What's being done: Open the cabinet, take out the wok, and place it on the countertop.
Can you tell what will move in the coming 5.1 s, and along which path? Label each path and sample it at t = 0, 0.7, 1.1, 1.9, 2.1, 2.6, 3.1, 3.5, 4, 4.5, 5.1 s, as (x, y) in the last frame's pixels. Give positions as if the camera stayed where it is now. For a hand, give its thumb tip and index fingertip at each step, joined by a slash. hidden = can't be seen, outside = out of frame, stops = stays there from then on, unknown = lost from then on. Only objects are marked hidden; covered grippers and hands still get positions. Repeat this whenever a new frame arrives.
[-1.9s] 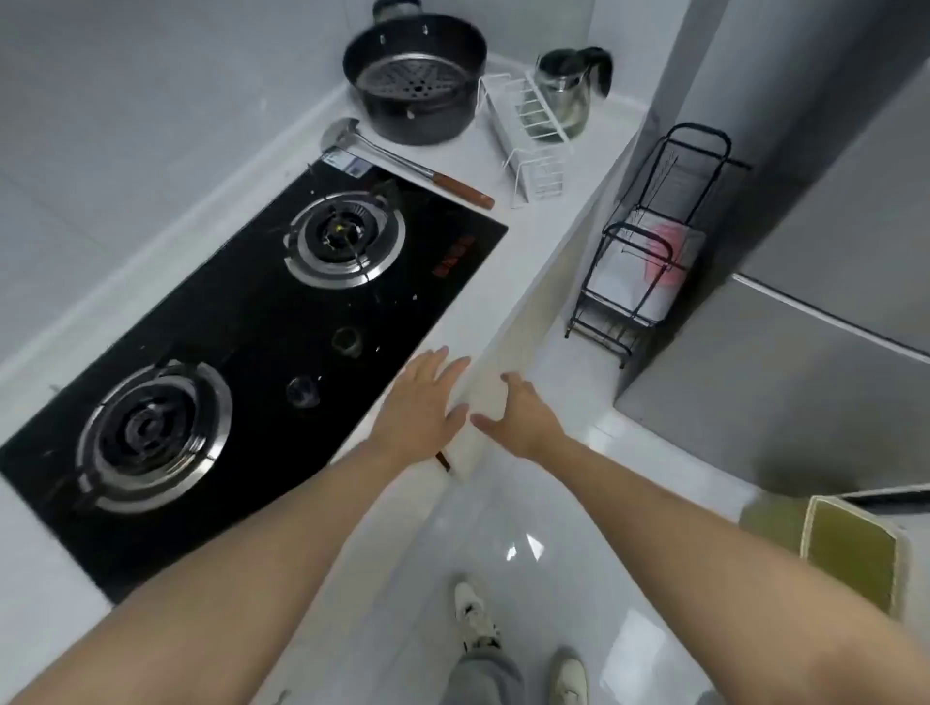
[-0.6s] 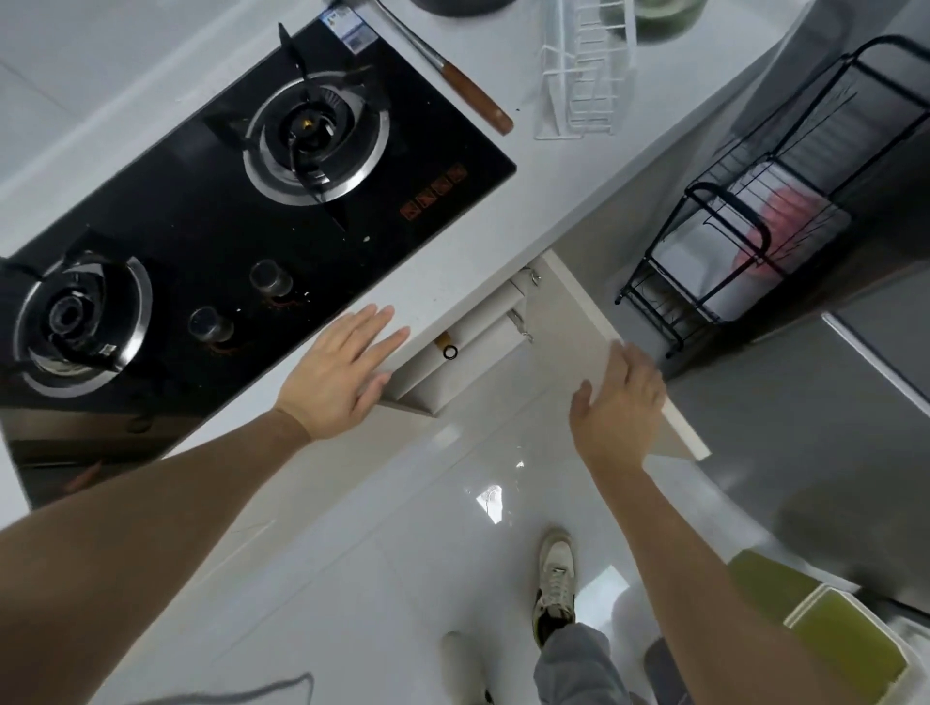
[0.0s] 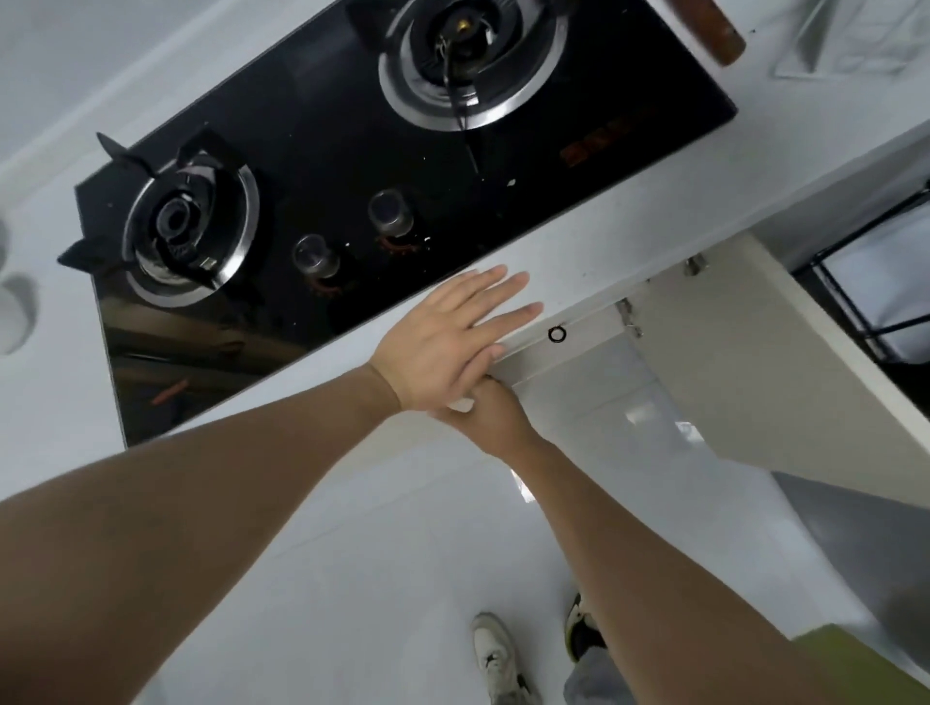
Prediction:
beige cabinet door: (371, 451) (383, 537) (314, 526) stops
black wok with wooden handle: (546, 317) (546, 317) (546, 317) (558, 328) (561, 331) (557, 312) (570, 316) (573, 320) (579, 419) outside hidden
large glass lid with wooden knob: hidden hidden hidden hidden hidden (564, 314) (583, 313) (586, 317) (586, 434) outside hidden
left hand: (499, 338)/(527, 300) (395, 414)/(424, 354) (427, 405)/(429, 363) (480, 353)/(488, 308) (482, 350)/(487, 305) (549, 445)/(568, 414) (623, 359)/(625, 369) (620, 380)/(624, 392) (639, 509)/(639, 526) outside outside
right hand: (433, 404)/(445, 383) (378, 698)/(397, 632) (394, 589)/(416, 559) (548, 329)/(539, 326) (561, 353)/(562, 363) (585, 412)/(584, 403) (603, 423)/(605, 426) (611, 448)/(610, 453) (606, 588)/(610, 598) outside outside

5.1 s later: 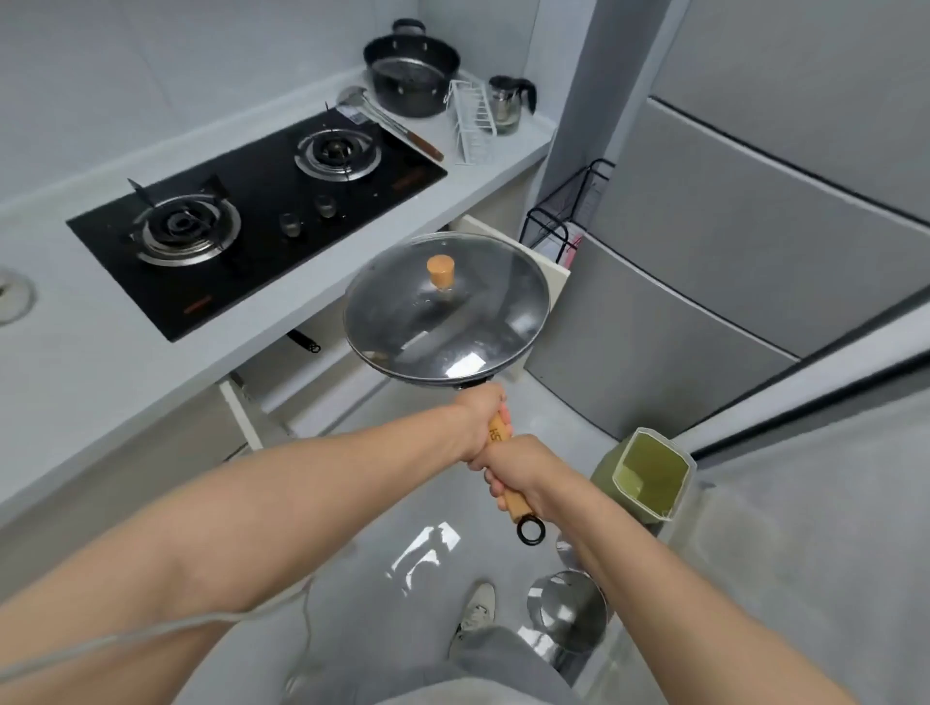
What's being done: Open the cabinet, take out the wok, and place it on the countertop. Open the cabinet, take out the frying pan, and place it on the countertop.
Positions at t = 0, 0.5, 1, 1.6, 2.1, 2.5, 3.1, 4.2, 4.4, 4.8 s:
black wok with wooden handle: (448, 314) (58, 340) outside outside outside outside stops
large glass lid with wooden knob: (448, 302) (67, 315) outside outside outside outside stops
small black frying pan: (302, 340) (302, 340) (302, 340) (302, 340) (302, 340) (302, 340) (302, 340) (316, 354) (319, 358) (310, 363)
left hand: (503, 401)/(502, 409) (201, 436)/(175, 460) outside outside outside outside (276, 303)/(277, 297) (306, 308)/(317, 288) stops
right hand: (479, 470)/(482, 463) (125, 558)/(114, 556) outside outside outside outside (313, 344)/(328, 354) (333, 369)/(332, 374) (321, 359)/(333, 364) (306, 369)/(310, 371)

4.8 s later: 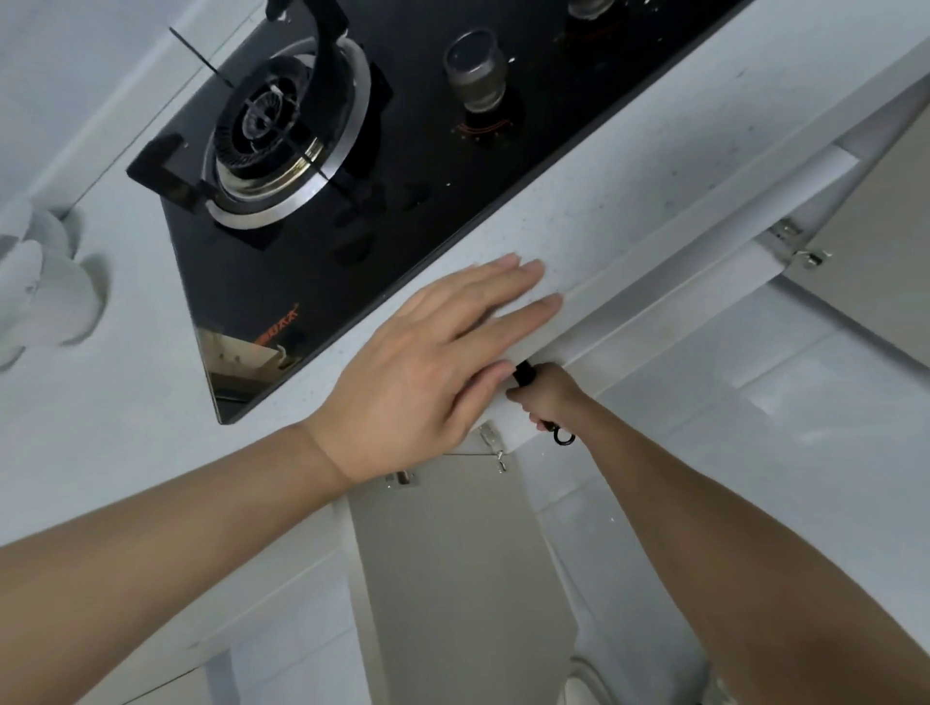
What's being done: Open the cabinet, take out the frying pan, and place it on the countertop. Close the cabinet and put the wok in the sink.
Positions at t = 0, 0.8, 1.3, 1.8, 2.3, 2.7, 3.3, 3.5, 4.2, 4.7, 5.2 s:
beige cabinet door: (879, 247) (879, 247) (879, 247) (879, 247) (879, 247) (879, 247) (879, 247) (879, 247) (879, 247) (879, 247) outside
beige cabinet door: (462, 589) (462, 589) (462, 589) (462, 589) (462, 589) (462, 589) (462, 589) (481, 627) (526, 439) (537, 426) (537, 426)
small black frying pan: (523, 374) (650, 441) hidden outside outside outside outside stops
small glass lid with dark knob: hidden (641, 418) outside outside outside outside outside stops
left hand: (505, 349)/(537, 293) (499, 373)/(537, 298) unknown
right hand: (514, 393)/(521, 394) outside unknown

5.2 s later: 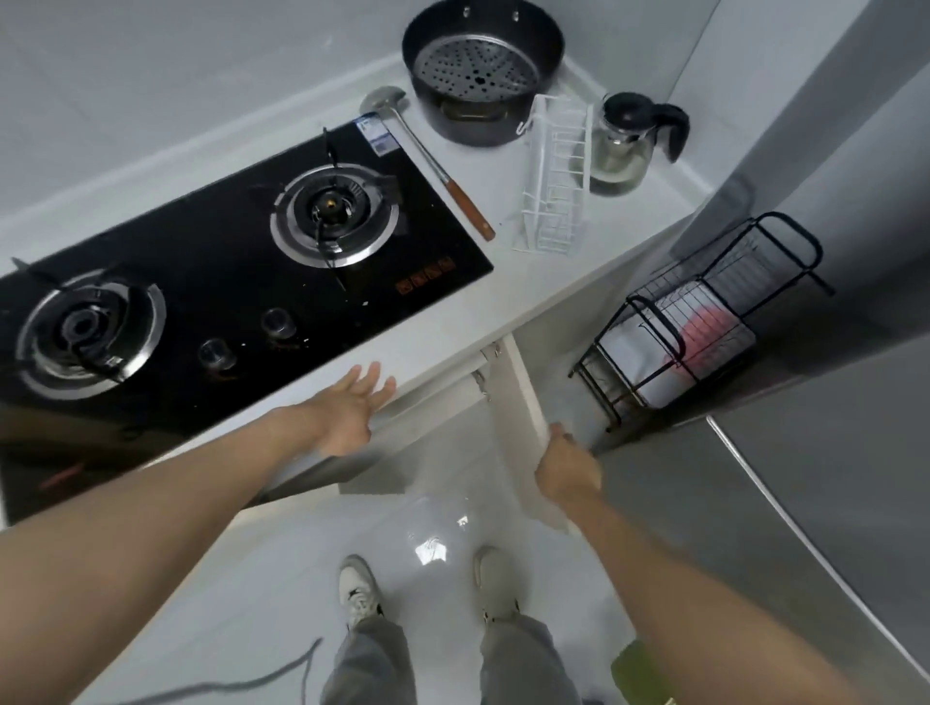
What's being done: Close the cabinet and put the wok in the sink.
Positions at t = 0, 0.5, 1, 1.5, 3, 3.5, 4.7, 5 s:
beige cabinet door: (526, 429) (426, 424) (212, 625) hidden hidden hidden hidden hidden
left hand: (349, 426)/(392, 376) (359, 413)/(385, 378) outside outside outside unknown
right hand: (548, 462)/(555, 436) (398, 474)/(389, 465) outside outside outside unknown

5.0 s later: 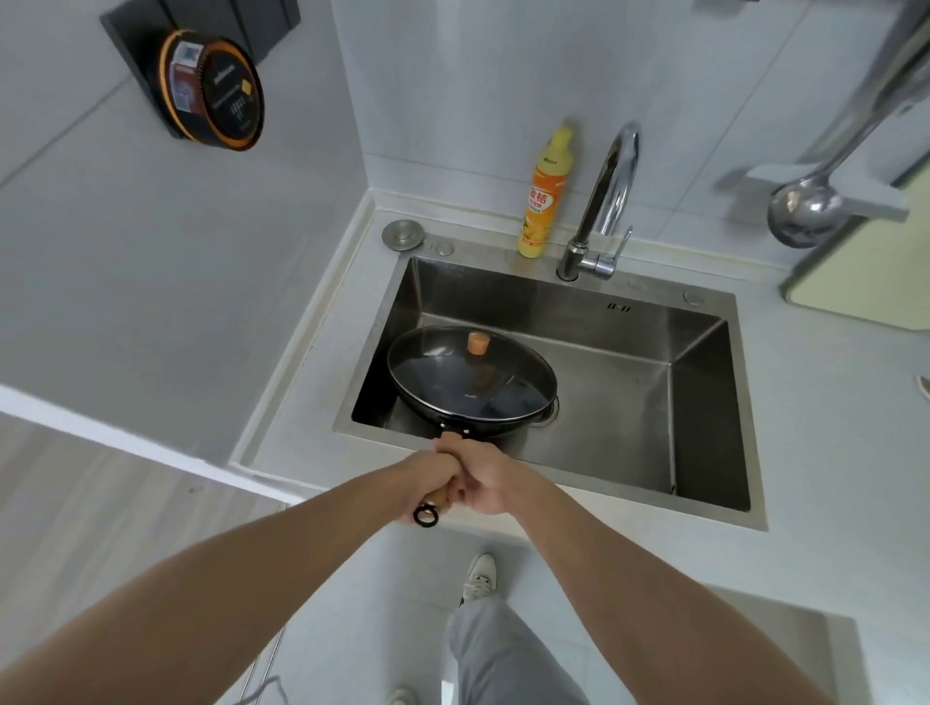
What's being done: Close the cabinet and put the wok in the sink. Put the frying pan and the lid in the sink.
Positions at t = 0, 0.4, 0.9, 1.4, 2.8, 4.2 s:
black wok with wooden handle: (471, 384) (467, 381) (451, 371) stops
large glass lid with wooden knob: (472, 372) (469, 369) (459, 356) stops
small black frying pan: outside outside outside outside outside (618, 387)
small glass lid with dark knob: outside outside outside outside outside (601, 366)
left hand: (453, 490)/(454, 484) (435, 475)/(421, 491) outside outside outside (624, 323)/(613, 349)
right hand: (431, 453)/(438, 460) (432, 466)/(426, 473) outside outside outside (682, 461)/(689, 468)

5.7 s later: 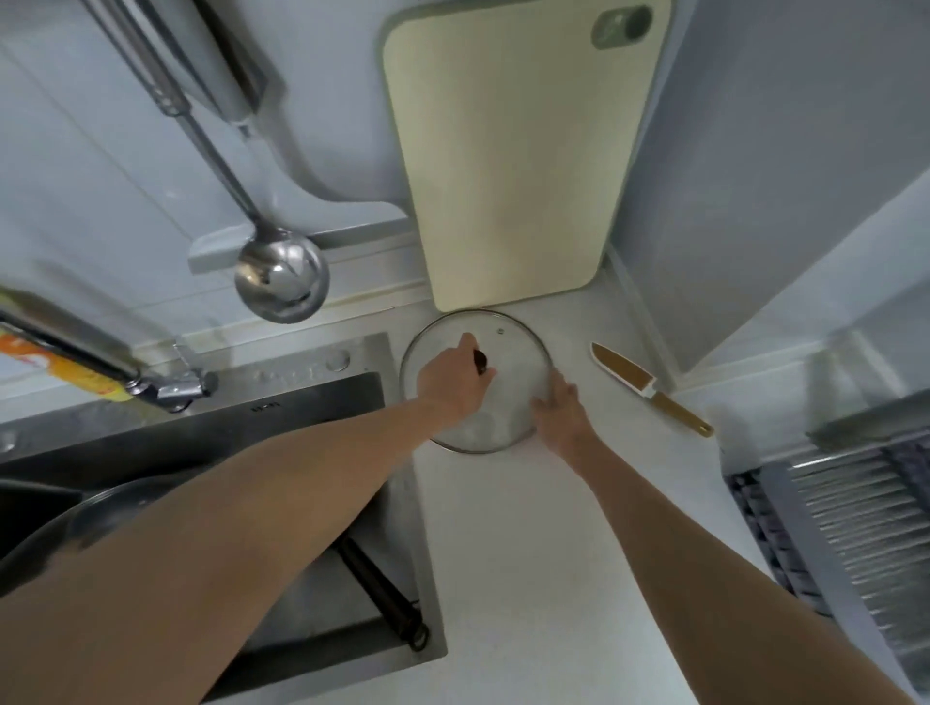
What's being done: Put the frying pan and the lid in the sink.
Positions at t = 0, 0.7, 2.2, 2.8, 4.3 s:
large glass lid with wooden knob: (87, 526) (87, 526) (150, 605) (574, 588) (465, 585)
left hand: (490, 366)/(469, 356) (33, 541)/(62, 555) outside (445, 550)/(453, 551) (27, 637)/(44, 652)
right hand: (535, 400)/(554, 371) (130, 502)/(154, 510) (116, 574)/(124, 553) (578, 535)/(589, 523) (127, 562)/(166, 538)

